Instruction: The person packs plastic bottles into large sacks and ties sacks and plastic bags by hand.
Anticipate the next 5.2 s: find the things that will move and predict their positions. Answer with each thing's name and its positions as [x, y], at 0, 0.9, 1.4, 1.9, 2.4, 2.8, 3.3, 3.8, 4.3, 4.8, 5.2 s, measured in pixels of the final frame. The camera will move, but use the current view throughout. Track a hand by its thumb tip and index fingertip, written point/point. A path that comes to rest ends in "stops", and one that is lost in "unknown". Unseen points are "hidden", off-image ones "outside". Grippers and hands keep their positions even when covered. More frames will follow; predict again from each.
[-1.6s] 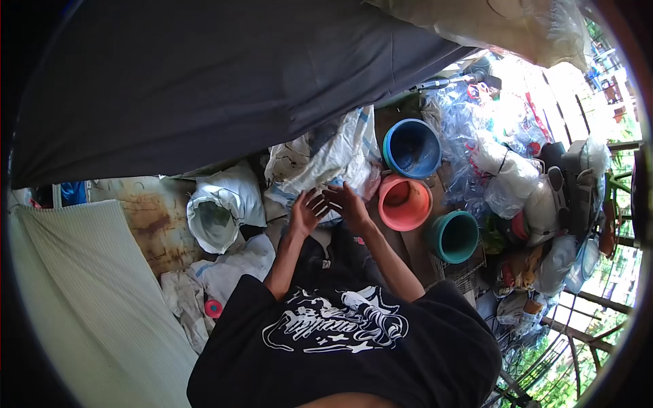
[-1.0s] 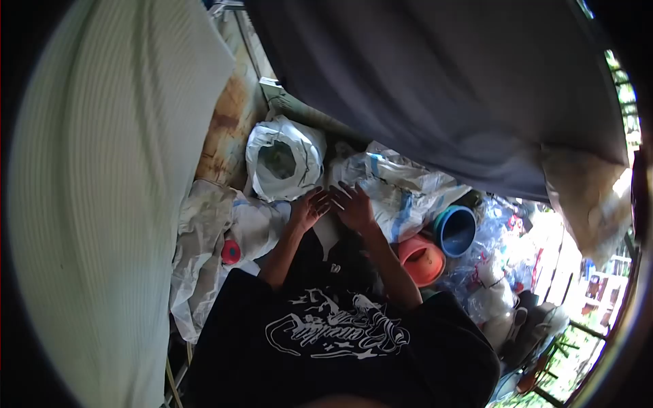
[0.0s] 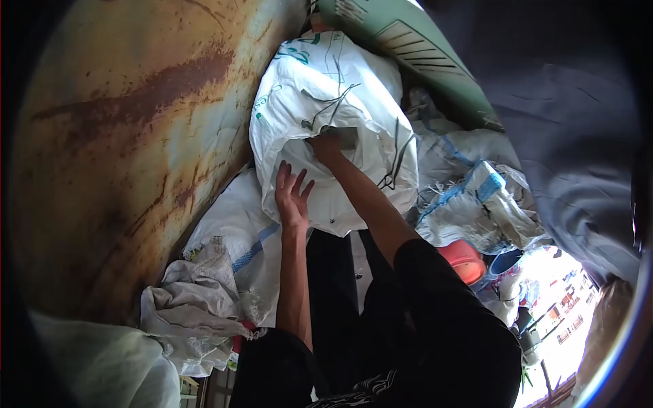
small clear plastic bottle: hidden [341, 153] [402, 361] [462, 394] [490, 370] [498, 371] [512, 388] [500, 396] [496, 363] [482, 377] [499, 386]
left hand: [291, 176]/[281, 163] [321, 222]/[321, 207] [403, 374]/[405, 364] [468, 402]/[481, 400] [486, 385]/[495, 388] [492, 371]/[502, 369] [499, 386]/[499, 381] [493, 388]/[488, 380] [492, 368]/[507, 362] [477, 382]/[472, 383] [481, 391]/[481, 386]
right hand: [314, 153]/[316, 141] [335, 155]/[345, 137] [417, 354]/[419, 337] [474, 381]/[460, 379] [480, 359]/[491, 351] [510, 370]/[500, 368] [524, 394]/[528, 385] outside/[518, 399] [490, 363]/[489, 363] [493, 372]/[491, 370] [507, 389]/[505, 385]

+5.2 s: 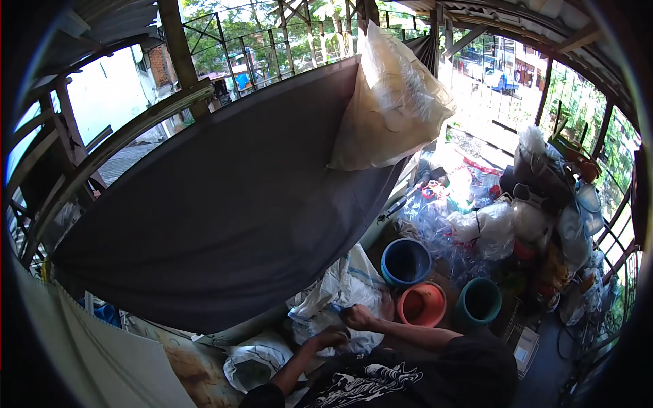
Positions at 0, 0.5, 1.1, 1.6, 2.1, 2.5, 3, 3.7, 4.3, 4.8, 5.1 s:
small clear plastic bottle: [342, 328] [338, 329] [343, 329] [331, 331] [322, 331] [319, 342] [315, 329] [322, 314] [337, 323] [326, 319] [331, 322]
left hand: [343, 344]/[348, 342] [335, 328]/[336, 323] [351, 338]/[347, 339] [333, 332]/[332, 337] [321, 324]/[327, 334] [321, 347]/[325, 344] [319, 339]/[320, 337] [317, 314]/[329, 321] [339, 330]/[332, 324] [329, 328]/[337, 318] [335, 332]/[339, 326]
right hand: [342, 321]/[347, 321] [341, 334]/[347, 334] [337, 322]/[342, 321] [324, 327]/[327, 323] [321, 321]/[325, 317] [325, 332]/[326, 331] [319, 323]/[318, 321] [324, 302]/[324, 299] [337, 323]/[340, 324] [330, 306]/[327, 300] [333, 305]/[333, 302]

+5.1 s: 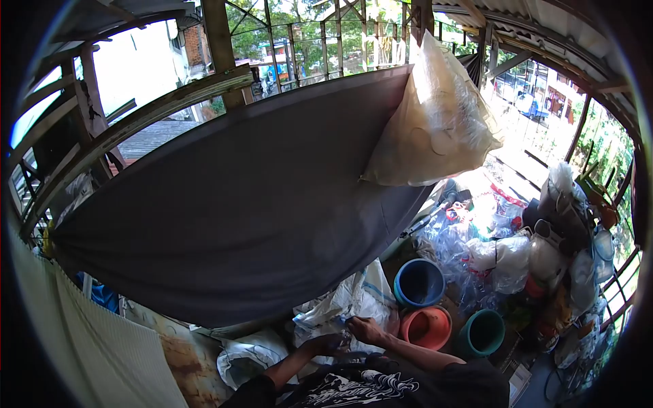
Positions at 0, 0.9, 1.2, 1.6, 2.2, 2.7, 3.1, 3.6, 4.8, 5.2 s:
large white woven sack with blue stripes: [347, 304] [347, 304] [347, 304] [347, 308] [348, 334] [370, 328] [367, 320] [349, 316] [343, 317] [343, 317]
small clear plastic bottle: [342, 343] [357, 332] [359, 335] [359, 309] [347, 306] hidden hidden hidden hidden hidden
left hand: [343, 352]/[349, 347] [352, 331]/[354, 321] [354, 341]/[352, 343] [333, 312]/[321, 301] [384, 336]/[380, 336] [351, 347]/[347, 348] [403, 344]/[398, 341] [350, 333]/[351, 336] [251, 380]/[252, 380] [266, 382]/[262, 379]
right hand: [348, 328]/[349, 325] [362, 326]/[364, 333] [359, 319]/[363, 319] [354, 308]/[357, 308] [347, 307]/[350, 301] [406, 296]/[409, 289] [382, 294]/[384, 288] [342, 323]/[345, 328] [251, 376]/[254, 376] [273, 378]/[275, 377]

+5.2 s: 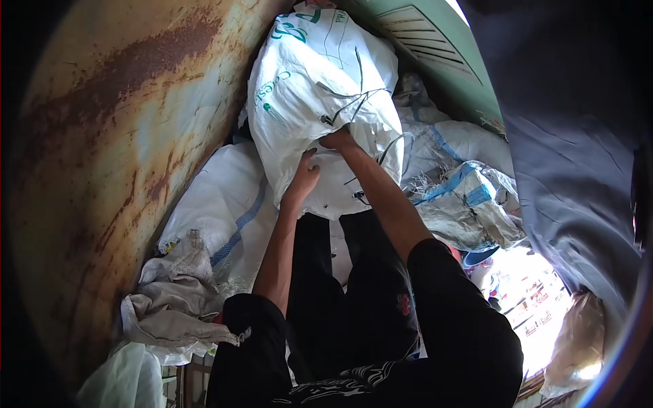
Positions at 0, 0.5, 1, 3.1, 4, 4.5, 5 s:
small clear plastic bottle: hidden [325, 151] [376, 276] [488, 346] [487, 367] [467, 353] [473, 350]
left hand: [317, 166]/[315, 147] [307, 162]/[306, 148] [389, 303]/[394, 254] [490, 368]/[503, 362] [465, 362]/[471, 350] [472, 356]/[474, 351] [453, 346]/[456, 333]
right hand: [319, 135]/[321, 132] [332, 149]/[335, 146] [387, 294]/[386, 282] [468, 333]/[478, 326] [501, 381]/[500, 375] [471, 358]/[468, 342] [492, 361]/[490, 356]

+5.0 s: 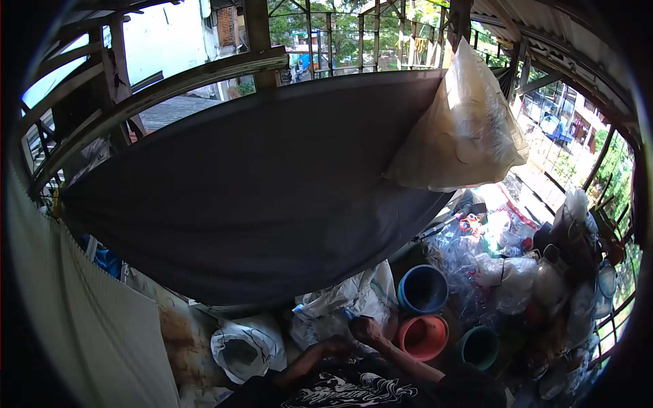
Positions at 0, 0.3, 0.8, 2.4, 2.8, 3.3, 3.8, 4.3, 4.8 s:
small clear plastic bottle: [349, 342] [340, 329] [350, 307] [348, 291] [338, 292] [345, 298] [350, 293] [348, 302] [349, 309]
left hand: [348, 356]/[350, 351] [339, 337]/[349, 332] [340, 308]/[343, 291] [339, 289]/[340, 269] [333, 272]/[328, 275] [340, 286]/[342, 296] [343, 290]/[354, 274] [342, 302]/[343, 297] [344, 318]/[341, 312]
right hand: [351, 327]/[355, 327] [337, 304]/[335, 307] [363, 305]/[356, 298] [360, 283]/[356, 295] [347, 290]/[349, 292] [346, 305]/[353, 292] [362, 300]/[353, 307] [353, 312]/[359, 313] [352, 311]/[350, 307]

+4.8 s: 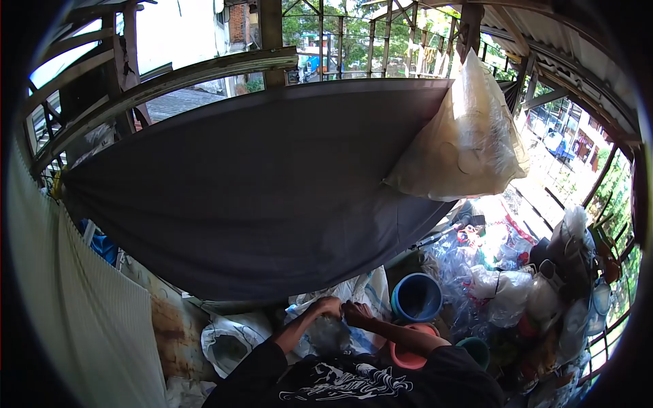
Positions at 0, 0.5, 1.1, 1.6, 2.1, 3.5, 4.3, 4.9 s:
large white woven sack with blue stripes: [340, 311] [340, 311] [340, 311] [369, 285] [345, 303] [339, 318] stops
small clear plastic bottle: [342, 311] [343, 324] [355, 339] [362, 336] [361, 305] hidden hidden hidden
left hand: [336, 321]/[334, 314] [343, 314]/[358, 326] [346, 336]/[348, 332] [346, 325]/[338, 312] [355, 327]/[349, 328] [300, 337]/[306, 337] [225, 362]/[229, 361] [239, 364]/[242, 364]
right hand: [345, 314]/[344, 310] [352, 308]/[346, 301] [369, 346]/[364, 342] [360, 345]/[364, 344] [361, 314]/[368, 305] [300, 331]/[303, 335] [227, 353]/[230, 352] [236, 365]/[237, 360]

